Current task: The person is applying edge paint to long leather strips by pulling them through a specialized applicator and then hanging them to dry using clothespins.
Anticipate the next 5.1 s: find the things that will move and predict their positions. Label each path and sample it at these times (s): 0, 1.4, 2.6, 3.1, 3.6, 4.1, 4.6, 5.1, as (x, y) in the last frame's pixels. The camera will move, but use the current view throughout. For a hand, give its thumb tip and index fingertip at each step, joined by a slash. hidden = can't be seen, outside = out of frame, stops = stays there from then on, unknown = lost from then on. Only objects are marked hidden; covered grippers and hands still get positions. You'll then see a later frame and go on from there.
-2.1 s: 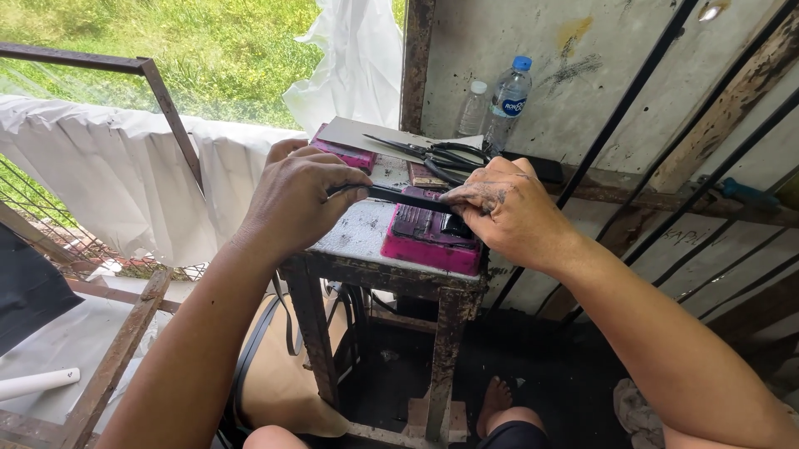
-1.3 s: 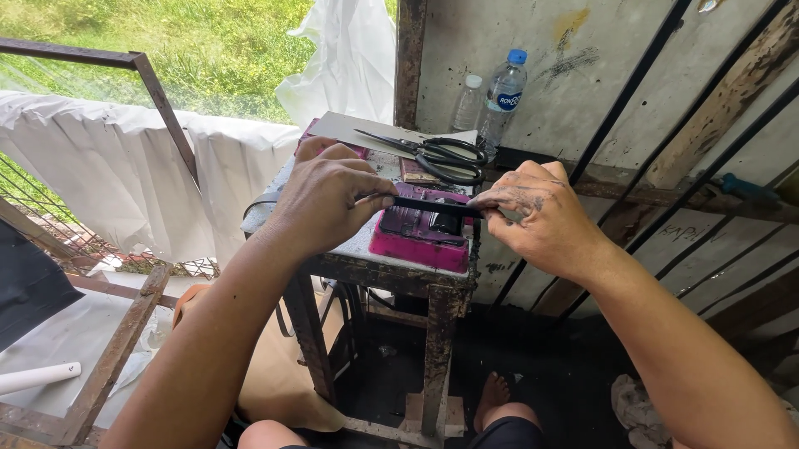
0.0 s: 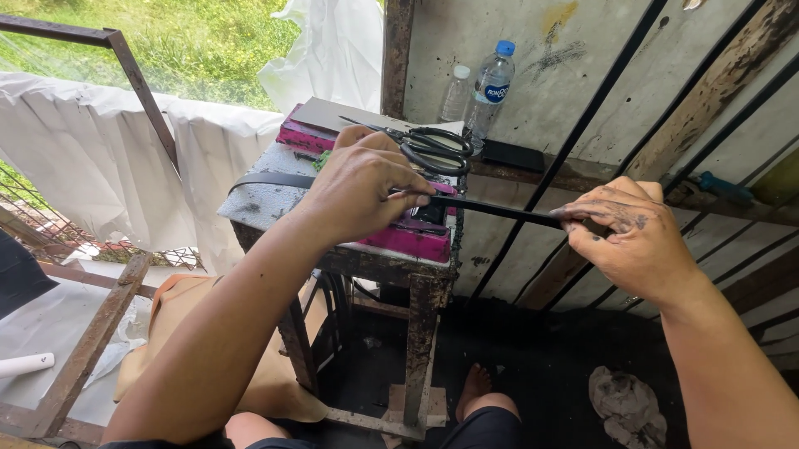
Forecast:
long black leather strip: (489, 210) (414, 195) (462, 201) (497, 211) (478, 218) (410, 190) (408, 190) (466, 204)
left hand: (431, 203)/(434, 190) (355, 192)/(354, 174) (405, 192)/(403, 182) (442, 197)/(445, 187) (452, 206)/(453, 196) (354, 186)/(354, 170) (353, 181)/(352, 170) (410, 196)/(409, 188)
right hand: (572, 226)/(558, 221) (485, 193)/(474, 196) (541, 213)/(527, 207) (573, 219)/(547, 215) (511, 214)/(498, 217) (480, 195)/(469, 198) (476, 200)/(464, 198) (538, 215)/(522, 210)

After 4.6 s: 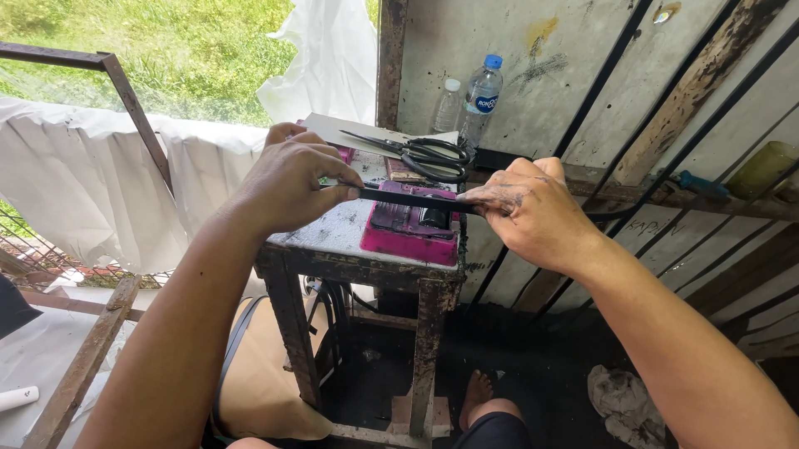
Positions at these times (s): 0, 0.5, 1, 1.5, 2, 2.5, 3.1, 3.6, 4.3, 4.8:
long black leather strip: (412, 200) (469, 211) (499, 218) (501, 220) (440, 208) (399, 198) (455, 210) (507, 220) (518, 221) (455, 209)
left hand: (358, 193)/(357, 182) (414, 205)/(413, 198) (447, 206)/(448, 198) (464, 209)/(463, 201) (382, 204)/(381, 193) (333, 192)/(331, 177) (382, 202)/(380, 195) (443, 212)/(444, 203) (475, 212)/(474, 203) (400, 204)/(399, 190)
right hand: (478, 206)/(466, 205) (538, 218)/(522, 214) (563, 224)/(543, 219) (538, 222)/(518, 224) (504, 211)/(492, 214) (479, 210)/(464, 207) (532, 219)/(517, 213) (589, 232)/(567, 226) (567, 216)/(542, 218) (511, 214)/(496, 217)

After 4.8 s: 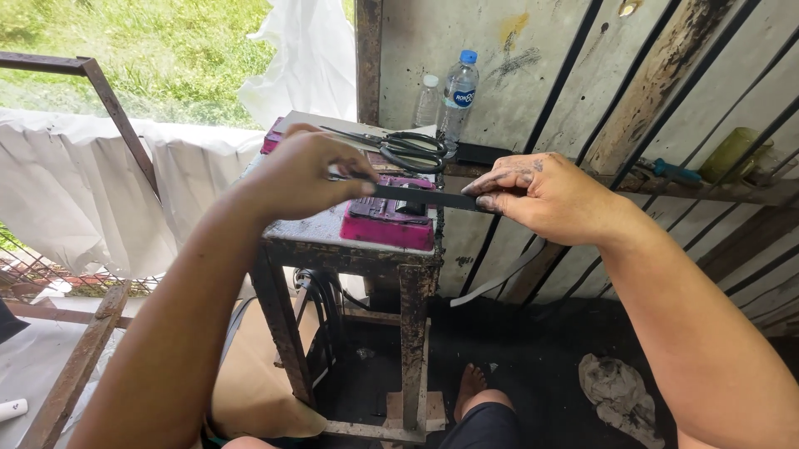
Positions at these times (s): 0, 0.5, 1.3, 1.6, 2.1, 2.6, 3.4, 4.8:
long black leather strip: (427, 197) (383, 187) (458, 200) (481, 204) (483, 203) (433, 194) (428, 194) (458, 197)
left hand: (374, 194)/(373, 182) (326, 181)/(322, 170) (398, 195)/(396, 185) (420, 196)/(419, 186) (433, 190)/(433, 181) (391, 194)/(392, 180) (374, 190)/(370, 182) (411, 190)/(412, 180)
right hand: (479, 200)/(465, 203) (450, 194)/(438, 195) (522, 202)/(507, 199) (542, 209)/(529, 208) (519, 202)/(500, 201) (472, 196)/(457, 198) (485, 196)/(468, 196) (490, 193)/(475, 199)

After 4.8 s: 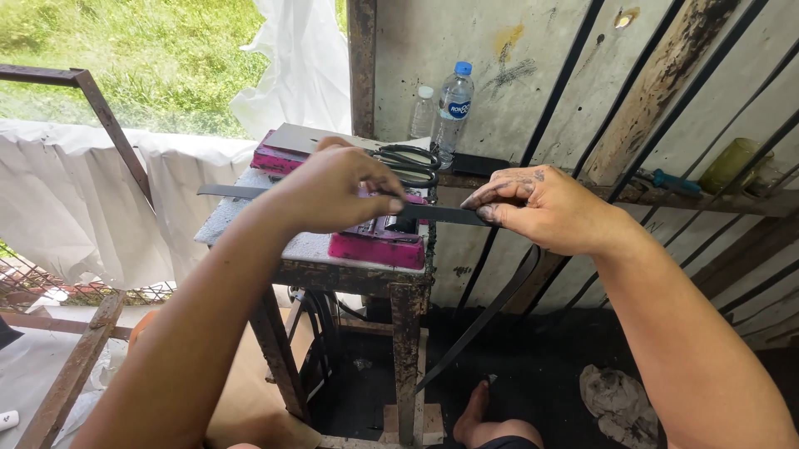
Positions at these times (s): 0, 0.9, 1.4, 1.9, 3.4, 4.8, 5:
long black leather strip: (449, 216) (421, 214) (474, 220) (497, 226) (389, 206) (495, 220) (502, 222)
left hand: (401, 209)/(402, 198) (349, 210)/(346, 199) (404, 217)/(403, 207) (424, 207)/(419, 197) (303, 199)/(300, 188) (411, 212)/(411, 203) (418, 204)/(416, 200)
right hand: (481, 212)/(467, 218) (473, 214)/(459, 213) (525, 222)/(507, 219) (532, 213)/(517, 223) (453, 212)/(439, 210) (552, 222)/(534, 220) (556, 229)/(540, 228)

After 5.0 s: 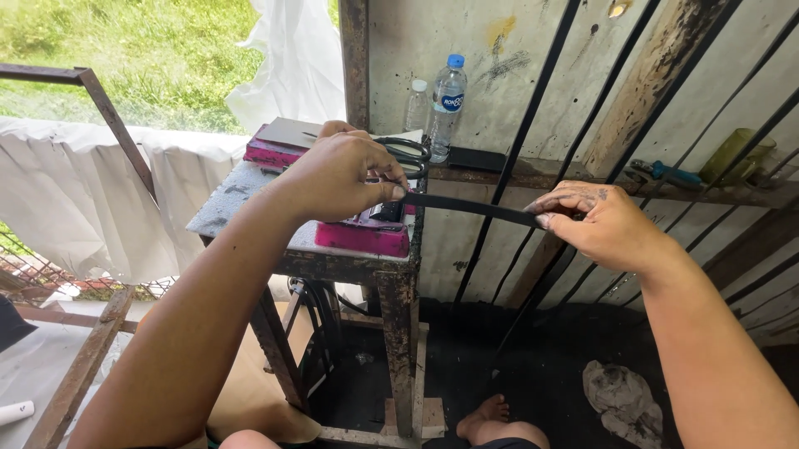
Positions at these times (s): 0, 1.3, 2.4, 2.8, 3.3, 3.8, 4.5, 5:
long black leather strip: (489, 211) (430, 201) (447, 203) (482, 206) (478, 206) (502, 206) (565, 197) (582, 198)
left hand: (404, 193)/(404, 190) (343, 187)/(338, 174) (362, 195)/(361, 187) (400, 200)/(402, 190) (384, 199)/(385, 188) (403, 200)/(404, 193) (429, 191)/(429, 191) (426, 193)/(435, 184)
right hand: (544, 218)/(529, 217) (479, 207)/(464, 201) (497, 210)/(485, 204) (536, 208)/(519, 205) (540, 211)/(522, 206) (564, 208)/(544, 206) (601, 211)/(591, 200) (589, 199)/(586, 178)

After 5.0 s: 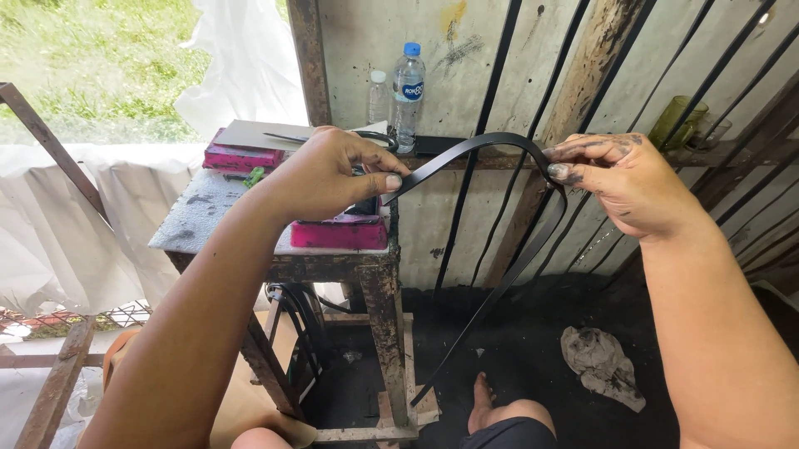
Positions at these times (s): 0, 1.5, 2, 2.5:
long black leather strip: (549, 175) (504, 168) (520, 194) (520, 229)
left hand: (401, 184)/(408, 175) (368, 178)/(366, 167) (373, 196)/(375, 185) (356, 96)/(387, 158)
right hand: (556, 175)/(551, 155) (510, 170)/(507, 156) (517, 199)/(508, 184) (540, 241)/(536, 226)

